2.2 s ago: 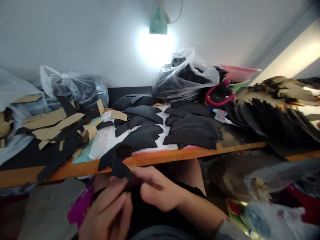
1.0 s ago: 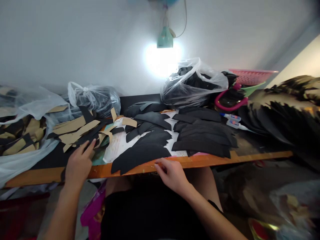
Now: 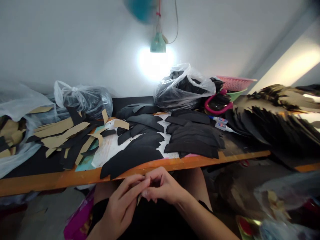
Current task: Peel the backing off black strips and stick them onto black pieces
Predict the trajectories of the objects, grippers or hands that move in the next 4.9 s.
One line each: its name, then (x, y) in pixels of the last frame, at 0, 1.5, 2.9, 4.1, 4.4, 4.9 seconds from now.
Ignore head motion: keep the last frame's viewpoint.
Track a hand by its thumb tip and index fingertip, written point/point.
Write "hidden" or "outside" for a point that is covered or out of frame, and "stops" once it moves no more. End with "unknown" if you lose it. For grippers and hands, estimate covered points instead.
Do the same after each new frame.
black adhesive strip: (138, 199) (135, 201) (134, 159) (130, 157) (132, 153) (134, 156)
tan backing paper: hidden (168, 189) (160, 186) hidden hidden hidden
left hand: (132, 192)/(144, 180) (132, 166)/(133, 158) (116, 169)/(111, 168) (145, 175)/(142, 158) (145, 168)/(142, 152) (115, 158)/(114, 162)
right hand: (142, 192)/(146, 193) (147, 167)/(148, 163) (157, 156)/(157, 158) (154, 156)/(161, 159) (156, 155)/(165, 158) (144, 163)/(140, 154)

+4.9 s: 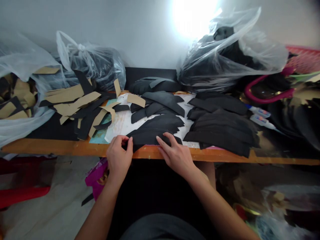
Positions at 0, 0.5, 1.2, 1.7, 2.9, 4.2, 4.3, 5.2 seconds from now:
black adhesive strip: (150, 139) (150, 138) (205, 127) (208, 129) stops
black adhesive strip: (109, 112) (109, 112) (108, 110) (159, 152) (141, 159) (141, 139) stops
bunch of tan backing papers: hidden hidden hidden hidden (183, 183) (172, 166) stops
curved black piece: (153, 135) (151, 135) (209, 126) (211, 127) stops
left hand: (130, 138)/(128, 141) (132, 143)/(129, 137) (107, 123)/(106, 117) (148, 165)/(153, 151) (116, 156)/(113, 153) (122, 146)/(121, 139) (122, 147)/(123, 141) (127, 145)/(117, 136)
right hand: (160, 147)/(156, 137) (171, 141)/(173, 134) (220, 128)/(229, 130) (205, 146)/(207, 143) (208, 145)/(201, 154) (163, 135)/(167, 139) (164, 135)/(168, 140) (164, 134)/(170, 139)

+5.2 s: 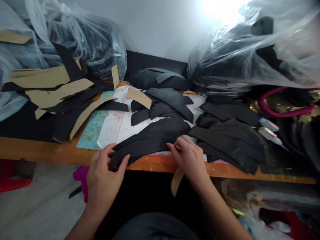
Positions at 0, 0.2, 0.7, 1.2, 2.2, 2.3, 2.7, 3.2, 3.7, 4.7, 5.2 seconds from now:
black adhesive strip: (142, 147) (143, 147) (143, 145) (156, 158) (224, 140) stops
black adhesive strip: (89, 112) (89, 112) (89, 112) (89, 112) (146, 156) (155, 168) (182, 155) (160, 181) (167, 201) (152, 143) (153, 143)
bunch of tan backing papers: (177, 181) (187, 179) (180, 190) (195, 202) outside outside (196, 223) (185, 212) (194, 233) (186, 179) (185, 178)
curved black piece: (144, 141) (144, 141) (144, 141) (159, 158) (227, 138) stops
left hand: (125, 154)/(113, 142) (127, 161)/(108, 147) (128, 171)/(119, 155) (139, 151)/(131, 159) (149, 174)/(141, 166) (156, 188)/(164, 181) (127, 193)/(134, 198) (132, 188)/(131, 194) (150, 189)/(170, 182) (131, 145)/(129, 136) (134, 144)/(133, 137)
right hand: (170, 142)/(176, 149) (169, 143)/(181, 148) (162, 149)/(163, 135) (177, 161)/(177, 162) (164, 192)/(165, 192) (174, 209)/(174, 203) (212, 166)/(207, 175) (209, 168)/(199, 170) (180, 204)/(179, 189) (174, 141)/(178, 145) (175, 141)/(179, 145)

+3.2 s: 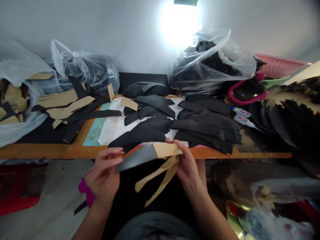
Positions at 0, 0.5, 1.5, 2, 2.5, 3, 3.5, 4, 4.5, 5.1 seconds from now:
black adhesive strip: (142, 155) (148, 167) (141, 136) (142, 137) (143, 145) (144, 148) (141, 148) (144, 147) (203, 132) (202, 130)
black adhesive strip: (102, 114) (102, 114) (102, 114) (102, 114) (102, 114) (102, 114) (102, 114) (102, 114) (114, 116) (124, 139)
bunch of tan backing papers: (162, 176) (167, 185) (168, 159) (168, 158) (175, 168) (178, 174) (170, 178) (177, 177) (219, 176) (172, 187)
curved black piece: hidden hidden (142, 132) (142, 132) (143, 141) (146, 144) (142, 144) (146, 144) (205, 129) (204, 128)
left hand: (122, 159)/(120, 160) (137, 163)/(147, 151) (124, 138)/(123, 133) (126, 138)/(125, 133) (124, 147)/(117, 144) (141, 163)/(142, 147) (130, 163)/(126, 148) (126, 159)/(124, 145) (114, 117)/(115, 114) (128, 141)/(133, 129)
right hand: (176, 141)/(174, 147) (156, 167)/(157, 160) (158, 132)/(161, 135) (159, 133)/(162, 135) (163, 140)/(168, 144) (170, 145)/(169, 145) (158, 148)/(161, 140) (174, 143)/(175, 139) (220, 142)/(222, 138) (156, 153)/(154, 152)

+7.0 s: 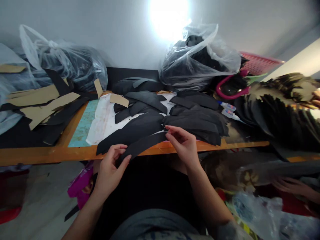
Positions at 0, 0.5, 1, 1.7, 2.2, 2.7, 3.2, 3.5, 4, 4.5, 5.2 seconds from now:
black adhesive strip: (142, 143) (140, 134) (141, 134) (136, 143) (134, 144) (166, 122) (194, 123) stops
black adhesive strip: (119, 100) (119, 100) (119, 100) (119, 100) (119, 100) (119, 100) (119, 100) (96, 93) (107, 139) (133, 158) (99, 150)
curved black piece: hidden (140, 130) (140, 130) (137, 140) (135, 140) (168, 120) (196, 121) stops
left hand: (130, 155)/(126, 146) (125, 145)/(123, 138) (127, 143)/(126, 138) (122, 147)/(119, 140) (130, 164)/(123, 147) (114, 112)/(110, 99) (117, 104)/(117, 89) (95, 100)/(97, 97) (103, 147)/(104, 141) (115, 181)/(129, 166) (75, 148)/(67, 147)
right hand: (165, 135)/(163, 128) (158, 127)/(156, 120) (159, 126)/(156, 120) (158, 138)/(157, 137) (151, 151)/(149, 137) (186, 130)/(190, 125) (171, 134)/(169, 132) (146, 141)/(144, 137) (142, 143)/(142, 148) (139, 163)/(147, 169) (170, 143)/(174, 150)

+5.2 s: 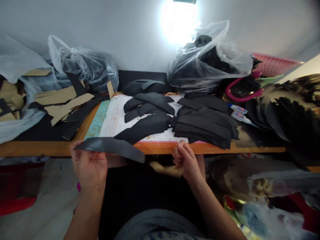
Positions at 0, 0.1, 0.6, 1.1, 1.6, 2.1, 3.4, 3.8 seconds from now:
black adhesive strip: (111, 147) (91, 148) (152, 143) (160, 142) (171, 146) (163, 141) (147, 139) (148, 139)
tan backing paper: (166, 169) (176, 174) (163, 175) (163, 163) (190, 174) (177, 182) (171, 146) (174, 143)
left hand: (90, 143)/(84, 143) (89, 145)/(84, 144) (143, 159)/(148, 148) (142, 158)/(150, 148) (133, 136)/(130, 125) (153, 163)/(146, 152) (126, 144)/(125, 141) (130, 144)/(128, 141)
right hand: (178, 144)/(181, 151) (170, 150)/(174, 152) (148, 159)/(150, 153) (156, 159)/(155, 154) (192, 145)/(192, 144) (192, 142)/(187, 143) (166, 141)/(166, 144) (167, 143)/(171, 146)

